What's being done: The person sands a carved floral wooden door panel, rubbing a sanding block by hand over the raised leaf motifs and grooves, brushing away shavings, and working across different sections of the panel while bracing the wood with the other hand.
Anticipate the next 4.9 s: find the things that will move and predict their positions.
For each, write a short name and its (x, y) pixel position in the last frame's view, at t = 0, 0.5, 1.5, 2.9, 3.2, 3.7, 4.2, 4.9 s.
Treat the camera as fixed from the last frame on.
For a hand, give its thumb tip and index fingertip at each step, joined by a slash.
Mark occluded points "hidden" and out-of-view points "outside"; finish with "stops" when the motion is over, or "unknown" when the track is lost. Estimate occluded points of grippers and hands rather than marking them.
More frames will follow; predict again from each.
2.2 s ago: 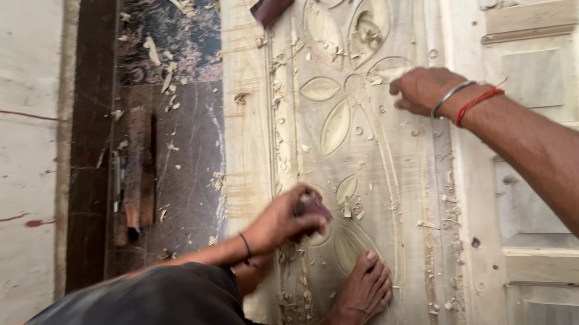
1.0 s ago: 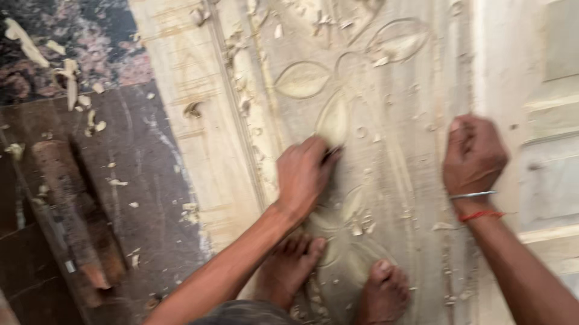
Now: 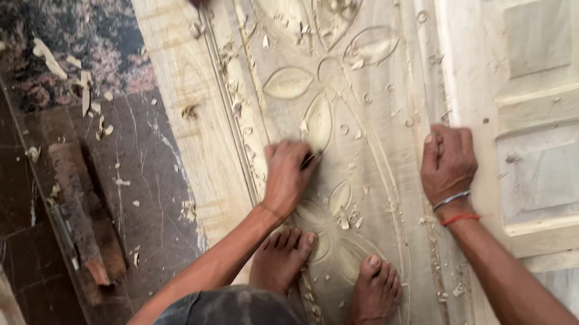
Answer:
small folded maroon sandpaper: (308, 159) (323, 142) (323, 147) (322, 106) (322, 107) (326, 139) (327, 132) (326, 147)
left hand: (324, 151)/(314, 156) (322, 152)/(313, 156) (330, 140)/(322, 148) (329, 122)/(320, 127) (330, 121)/(321, 127) (334, 130)/(327, 134) (335, 134)/(326, 139) (335, 135)/(326, 139)
right hand: (430, 138)/(432, 130) (434, 138)/(436, 134) (428, 141)/(431, 134) (430, 145)/(431, 135) (429, 145)/(430, 137) (433, 148)/(433, 138) stops

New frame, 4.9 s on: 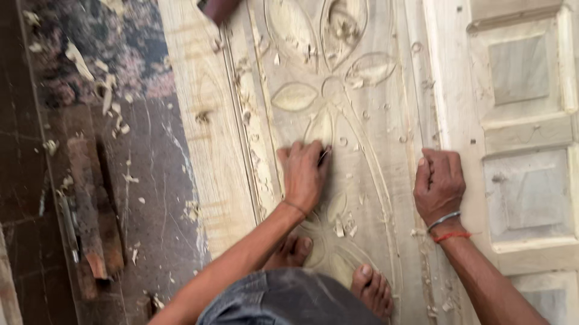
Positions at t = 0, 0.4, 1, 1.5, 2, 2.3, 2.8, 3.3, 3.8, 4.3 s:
small folded maroon sandpaper: (324, 154) (328, 124) (323, 111) (325, 116) (327, 123) (327, 122) (326, 121) (321, 160) (321, 165) (326, 162)
left hand: (332, 144)/(324, 147) (334, 126)/(327, 127) (331, 118)/(322, 123) (332, 116)/(322, 120) (334, 117)/(324, 121) (336, 119)/(324, 118) (334, 124)/(324, 126) (331, 157)/(321, 158) (328, 163)/(321, 166) (327, 166)/(320, 168)

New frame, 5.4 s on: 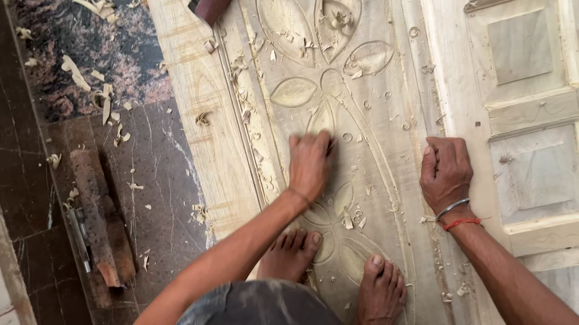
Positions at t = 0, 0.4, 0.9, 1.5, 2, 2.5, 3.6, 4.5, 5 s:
small folded maroon sandpaper: (330, 145) (326, 149) (324, 112) (319, 165) (367, 185) (339, 168) (332, 168) (333, 159) (342, 123)
left hand: (330, 147)/(326, 146) (335, 136)/(327, 141) (333, 120)/(322, 123) (324, 167)/(315, 172) (366, 203)/(361, 185) (280, 104)/(279, 99) (280, 97)/(278, 96) stops
right hand: (430, 148)/(430, 140) (427, 150)/(426, 142) (424, 148)/(425, 139) (427, 146)/(431, 135) (360, 183)/(360, 184) (330, 165)/(340, 164) (323, 164)/(335, 173) (325, 146)/(334, 153) (330, 127)/(340, 136)

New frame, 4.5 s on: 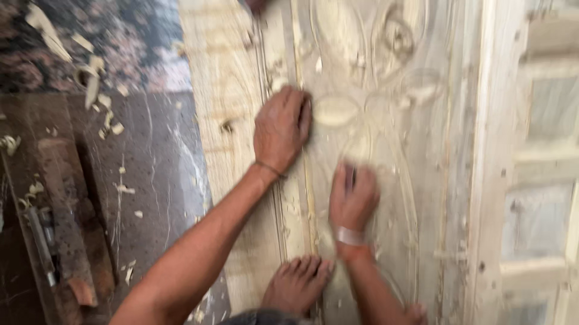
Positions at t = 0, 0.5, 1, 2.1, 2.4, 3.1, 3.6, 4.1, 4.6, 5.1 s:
small folded maroon sandpaper: (349, 177) (364, 141) (356, 150) (347, 165) (389, 156) (363, 150) (367, 153) (364, 156) (364, 147) (363, 135)
right hand: (343, 163)/(350, 171) (351, 143)/(359, 154) (350, 139)/(353, 154) (343, 152)/(350, 157) (382, 156)/(387, 155) (362, 154)/(363, 139) (367, 148)/(367, 133) (366, 155)/(363, 133) (365, 152)/(363, 136) (364, 150)/(363, 136)

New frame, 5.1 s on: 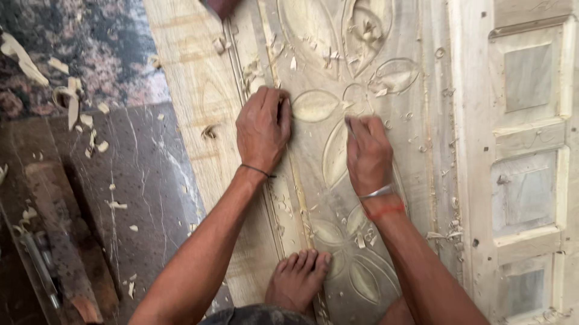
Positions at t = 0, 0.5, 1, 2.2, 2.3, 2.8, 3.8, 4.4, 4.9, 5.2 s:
small folded maroon sandpaper: (349, 125) (355, 147) (354, 166) (350, 188) (351, 189) (342, 188) (319, 185) (316, 198) (326, 187) (317, 194)
left hand: (286, 100)/(282, 99) (285, 100)/(281, 100) (285, 99)/(282, 97) (286, 98)/(282, 96) (287, 99)/(283, 96) (304, 122)/(298, 121) (327, 187)/(316, 184) (322, 193)/(316, 193) (327, 191)/(320, 190) (320, 190)/(315, 189)
right hand: (352, 140)/(349, 127) (356, 149)/(352, 134) (350, 161)/(352, 148) (341, 191)/(345, 187) (341, 190)/(347, 188) (336, 182)/(343, 184) (402, 192)/(397, 175) (398, 198)/(393, 181) (398, 194)/(391, 184) (398, 192)/(391, 185)

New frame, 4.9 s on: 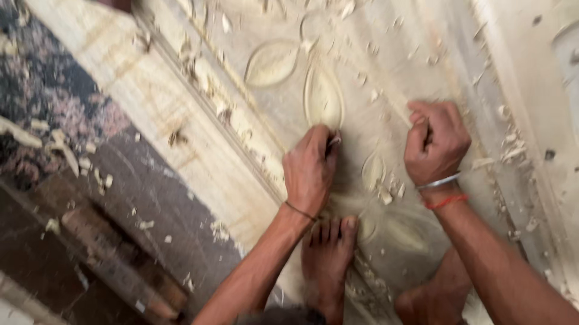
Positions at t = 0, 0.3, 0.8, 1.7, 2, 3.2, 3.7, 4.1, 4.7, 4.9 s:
small folded maroon sandpaper: (332, 142) (328, 151) (335, 136) (329, 151) (330, 149) (334, 152) (338, 138) (334, 145) (328, 150) (334, 127)
left hand: (334, 145)/(326, 147) (330, 145)/(324, 146) (333, 146)/(329, 142) (333, 144)/(328, 140) (333, 145)/(332, 139) (336, 148)/(331, 146) (338, 141)/(333, 141) (338, 141)/(333, 140) (333, 141)/(330, 134) (331, 144)/(328, 139)

